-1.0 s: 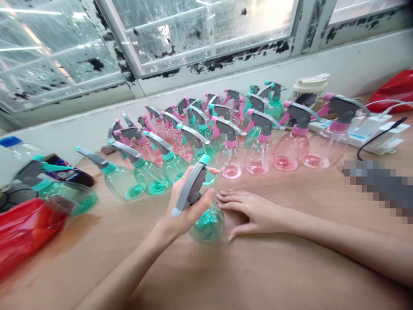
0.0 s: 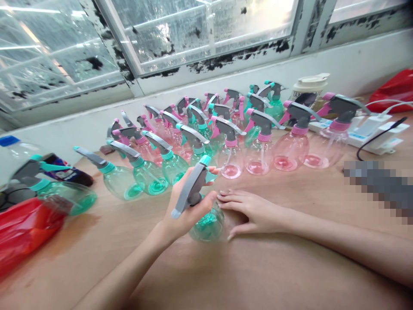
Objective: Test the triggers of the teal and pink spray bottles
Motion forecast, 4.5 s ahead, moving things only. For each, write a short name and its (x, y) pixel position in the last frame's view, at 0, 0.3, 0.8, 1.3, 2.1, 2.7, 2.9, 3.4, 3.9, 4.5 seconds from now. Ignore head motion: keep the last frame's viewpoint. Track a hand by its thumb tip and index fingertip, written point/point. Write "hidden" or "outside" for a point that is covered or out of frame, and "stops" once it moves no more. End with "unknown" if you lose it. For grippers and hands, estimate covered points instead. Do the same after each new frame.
teal spray bottle with grey head: (203, 209) (203, 209) (205, 211) (205, 213) (142, 228) (99, 200) (91, 195) (90, 189) stops
teal spray bottle with grey head: (118, 177) (118, 177) (118, 177) (118, 177) (118, 177) (118, 177) (118, 177) (118, 177) (122, 182) (125, 234)
left hand: (215, 190)/(215, 170) (215, 191)/(215, 172) (216, 193)/(219, 172) (218, 197)/(209, 168) (146, 225)/(141, 216) unknown
right hand: (231, 240)/(217, 207) (230, 240)/(217, 206) (231, 240)/(217, 207) (230, 242)/(217, 207) (232, 239)/(219, 209) (235, 226)/(224, 207) (235, 226)/(224, 208) (236, 227)/(225, 208) (234, 227)/(223, 208) (230, 229)/(220, 209)

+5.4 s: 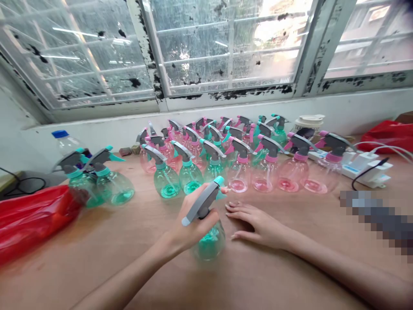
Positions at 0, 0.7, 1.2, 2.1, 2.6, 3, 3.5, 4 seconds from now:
teal spray bottle with grey head: (207, 228) (214, 220) (216, 220) (213, 217) (215, 216) (215, 216) (213, 217) (213, 212)
left hand: (216, 210)/(227, 195) (225, 204)/(228, 197) (226, 207)/(232, 193) (226, 199)/(233, 183) (231, 199)/(235, 178) (232, 199)/(235, 181) (227, 198)/(228, 195) (228, 195)/(231, 178)

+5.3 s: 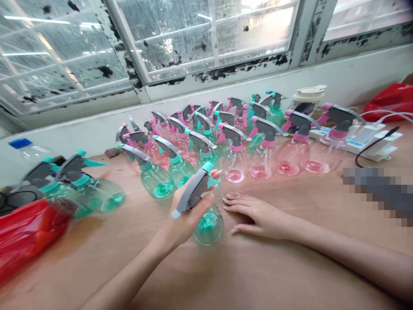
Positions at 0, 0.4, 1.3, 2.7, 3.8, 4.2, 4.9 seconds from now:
teal spray bottle with grey head: (205, 214) (205, 213) (204, 215) (204, 216) (124, 194) (129, 189) (123, 182)
left hand: (214, 193)/(218, 173) (216, 193)/(223, 175) (218, 196)/(224, 173) (208, 207)/(203, 199) (119, 183)/(115, 180) (124, 176)/(118, 172) (132, 200)/(125, 187)

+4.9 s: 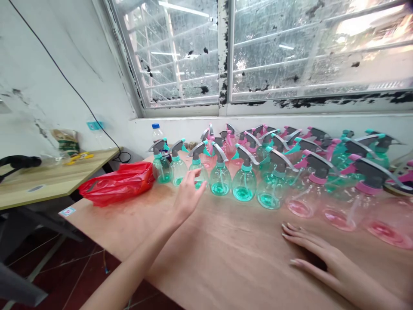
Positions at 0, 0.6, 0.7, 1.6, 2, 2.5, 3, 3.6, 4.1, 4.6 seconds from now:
teal spray bottle with grey head: (220, 175) (219, 179) (218, 184) (270, 222) (281, 219) stops
left hand: (205, 181)/(203, 170) (223, 174)/(218, 167) (223, 179)/(219, 172) (295, 203)/(291, 185) (302, 204)/(311, 191) (304, 202)/(301, 206) (302, 205)/(315, 191) (303, 207)/(318, 191) (305, 203)/(304, 201) (302, 205)/(314, 191)
right hand: (295, 262)/(283, 235) (293, 260)/(281, 235) (293, 259)/(280, 234) (312, 269)/(295, 235) (306, 261)/(291, 227) (307, 261)/(292, 229) stops

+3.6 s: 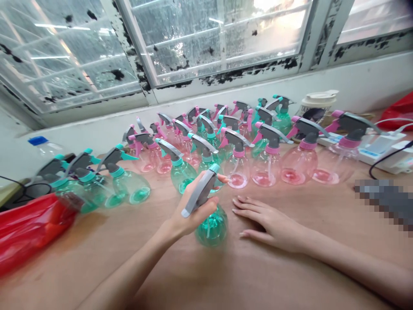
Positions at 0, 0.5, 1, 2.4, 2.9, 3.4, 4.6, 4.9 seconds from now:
left hand: (218, 199)/(229, 178) (218, 195)/(220, 192) (218, 197)/(225, 179) (218, 193)/(221, 186) (217, 196)/(226, 178) (218, 193)/(223, 179) stops

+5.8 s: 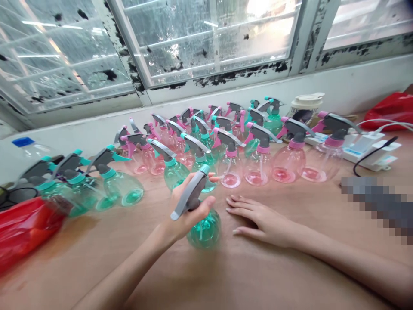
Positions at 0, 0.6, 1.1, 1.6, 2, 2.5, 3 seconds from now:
teal spray bottle with grey head: (201, 218) (206, 215) (149, 223) (141, 192) (147, 184) (147, 178) (147, 178)
left hand: (213, 196)/(215, 177) (205, 203)/(205, 194) (149, 210)/(139, 200) (140, 180)/(135, 179) (144, 171)/(142, 172) (146, 174)/(138, 167) (163, 176)/(155, 168)

